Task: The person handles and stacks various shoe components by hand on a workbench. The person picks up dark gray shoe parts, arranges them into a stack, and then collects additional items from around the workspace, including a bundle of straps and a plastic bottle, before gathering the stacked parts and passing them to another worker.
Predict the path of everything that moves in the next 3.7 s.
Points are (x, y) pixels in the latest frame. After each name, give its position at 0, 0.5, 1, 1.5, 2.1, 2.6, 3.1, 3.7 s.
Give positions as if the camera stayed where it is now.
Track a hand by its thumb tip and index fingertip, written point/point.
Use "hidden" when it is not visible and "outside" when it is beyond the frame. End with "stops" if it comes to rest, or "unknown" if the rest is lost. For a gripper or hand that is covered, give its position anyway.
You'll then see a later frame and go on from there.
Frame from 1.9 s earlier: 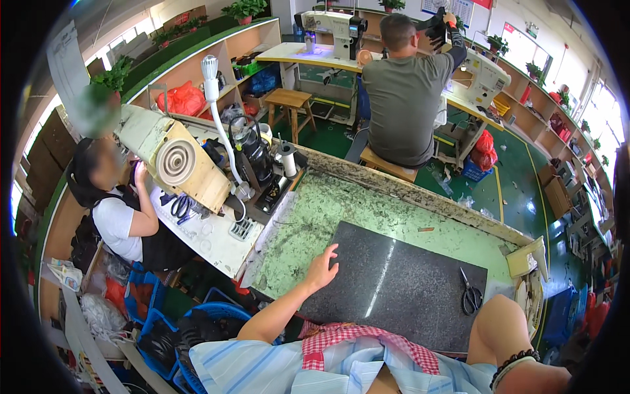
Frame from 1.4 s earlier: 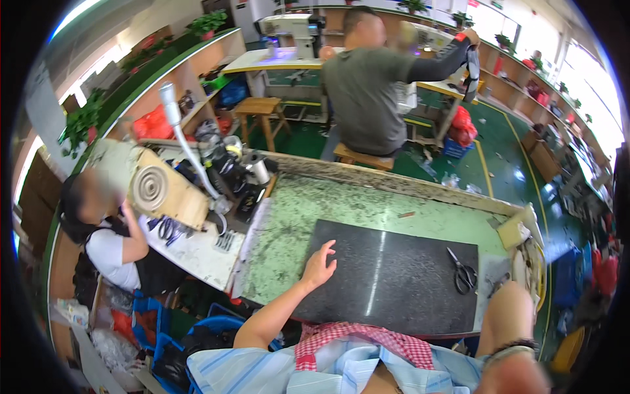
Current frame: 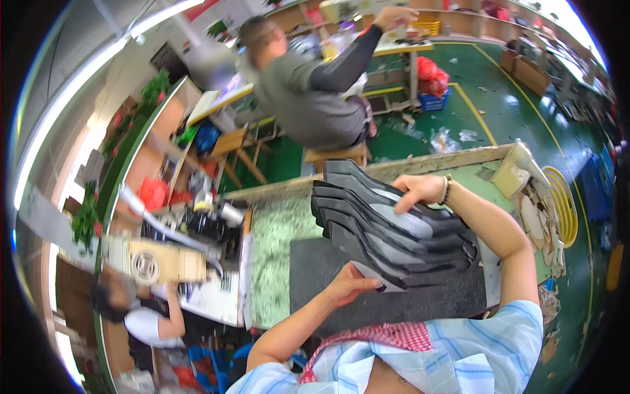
fanned stack of gray shoe parts: (394, 227) (352, 266) (360, 262) stops
white string: hidden hidden (231, 212) (224, 220) (250, 340) (356, 336) (324, 309) (366, 320)
left hand: (379, 280)/(382, 260) (273, 260)/(274, 259) (240, 210)/(230, 210) (234, 217)/(224, 217) outside/(292, 388) (342, 336)/(349, 329) (359, 328)/(364, 314) (352, 322)/(354, 315)
right hand: (396, 213)/(388, 209) (351, 235)/(359, 233) (390, 303)/(398, 301) (359, 319)/(367, 313) (247, 327)/(242, 336) (378, 338)/(381, 342) (367, 333)/(370, 332) (392, 318)/(392, 319)

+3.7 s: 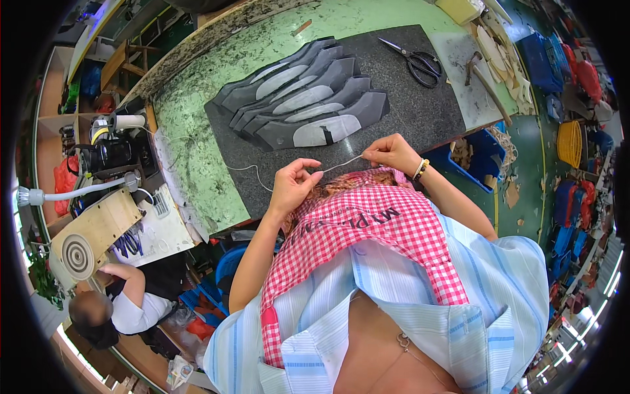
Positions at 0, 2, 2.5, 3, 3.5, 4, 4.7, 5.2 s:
black scissors: (415, 62) (369, 133) (399, 123) stops
left hand: (319, 176)/(317, 167) (279, 142)/(270, 137) outside outside (407, 23)/(398, 23) (373, 20)/(373, 23) (221, 23)/outside (193, 39)/(225, 4)
right hand: (366, 155)/(365, 157) (365, 149)/(375, 140) outside outside outside outside outside outside

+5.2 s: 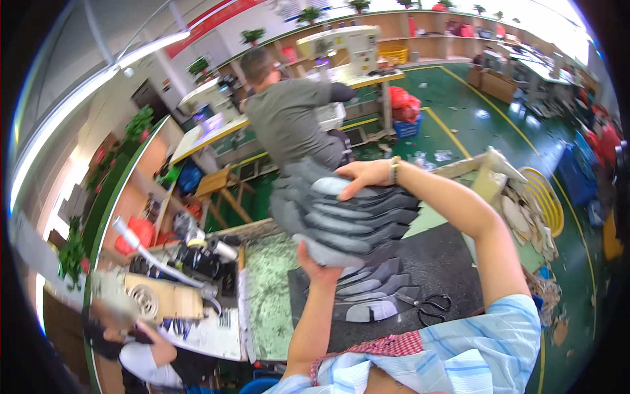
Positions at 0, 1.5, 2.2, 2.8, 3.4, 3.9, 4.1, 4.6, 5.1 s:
fanned stack of gray shoe parts: (372, 291) (372, 291) (372, 291) (372, 291) (355, 285) (355, 307) (358, 312) (352, 317) (358, 308)
fanned stack of gray shoe parts: (343, 215) (302, 237) (296, 281) (303, 274) (214, 330) (215, 347) (230, 323) (284, 256) (291, 258)
left hand: (297, 241)/(317, 217) (256, 266)/(271, 236) (248, 305)/(263, 276) (248, 296)/(262, 266) (191, 368)/(191, 336) (196, 384)/(192, 358) (206, 354)/(208, 330) (265, 276)/(271, 271) (286, 323)/(292, 313)
right hand: (343, 199)/(333, 186) (354, 178)/(337, 201) (325, 254)/(306, 261) (327, 241)/(308, 254) (358, 253)/(358, 238) (353, 298)/(346, 280) (354, 299)/(346, 282) (368, 291)/(364, 281) (440, 309)/(435, 299)

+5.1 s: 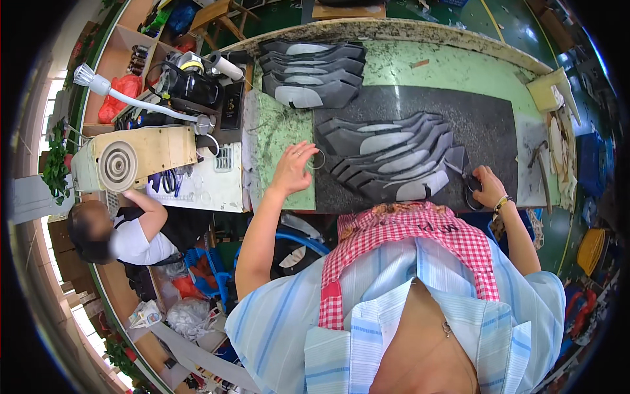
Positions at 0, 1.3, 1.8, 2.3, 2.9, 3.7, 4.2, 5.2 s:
large stack of gray shoe parts: hidden hidden hidden hidden hidden hidden outside (289, 71)
white string: (319, 159) (379, 150) (372, 165) hidden hidden hidden hidden hidden
left hand: (303, 160)/(314, 147) (402, 171)/(398, 146) (419, 184)/(422, 166) (311, 212)/(303, 203) outside outside outside (315, 119)/(323, 112)
right hand: (477, 188)/(476, 174) (411, 157)/(408, 163) (461, 169)/(460, 172) (495, 75)/(481, 75) outside unknown

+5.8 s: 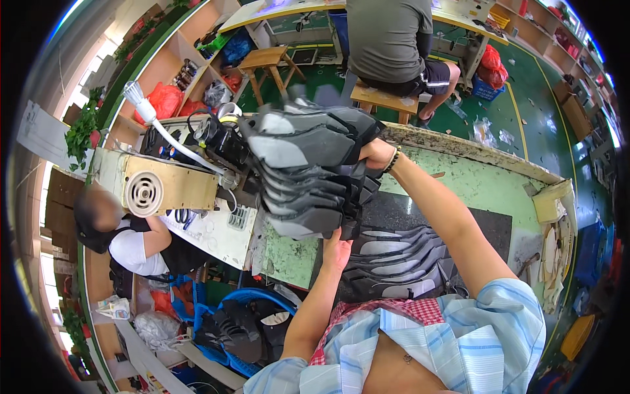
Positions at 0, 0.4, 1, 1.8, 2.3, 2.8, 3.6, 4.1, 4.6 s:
fanned stack of gray shoe parts: (394, 264) (394, 264) (379, 264) (389, 255) (383, 259) stops
large stack of gray shoe parts: (310, 167) (333, 164) (329, 180) stops
white string: hidden hidden hidden (275, 253) (266, 336) (340, 302) (350, 308) (339, 295) (383, 272)
left hand: (335, 226)/(339, 217) (370, 203)/(374, 204) (263, 234)/(255, 224) (279, 260)/(283, 253) (287, 350)/(284, 344) (377, 311)/(377, 291) (328, 316)/(330, 286) (380, 297)/(378, 281) (378, 278)/(370, 270)
right hand: (348, 155)/(334, 132) (385, 134)/(383, 128) (390, 275)/(384, 254) (315, 290)/(311, 266) (324, 336)/(327, 339) (401, 312)/(402, 308) (380, 304)/(383, 301) (416, 284)/(415, 284) (418, 258)/(421, 255)

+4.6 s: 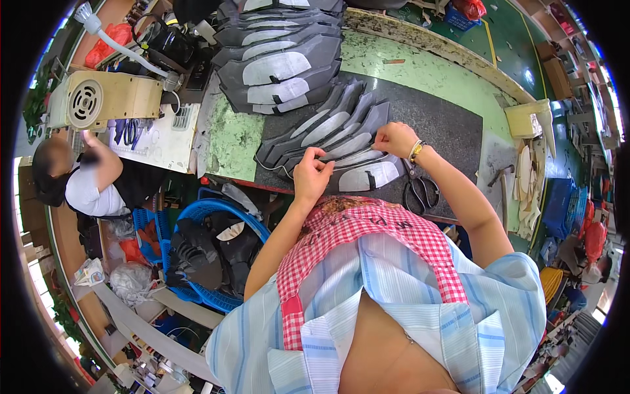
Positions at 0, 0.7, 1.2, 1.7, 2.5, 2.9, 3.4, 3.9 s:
white string: (340, 158) (287, 171) stops
single gray shoe upper: hidden outside outside outside (289, 33) (267, 86) (289, 86) (289, 86)
single gray shoe upper: hidden outside outside (188, 52) (231, 54) (231, 50) (268, 43) (269, 35)
small orange-edged tag with loop: hidden hidden (313, 20) (313, 20) (313, 20) (313, 20) (316, 15) (435, 88)
left hand: (334, 165)/(325, 157) outside outside (168, 36)/outside (191, 79)/(211, 74) (203, 64)/(205, 61) (241, 55)/(235, 49) (236, 51)/(232, 47)
right hand: (379, 147)/(383, 145) outside outside outside (271, 27)/(271, 16) (268, 64)/(253, 49) (319, 23)/(311, 13) (431, 95)/(436, 86)

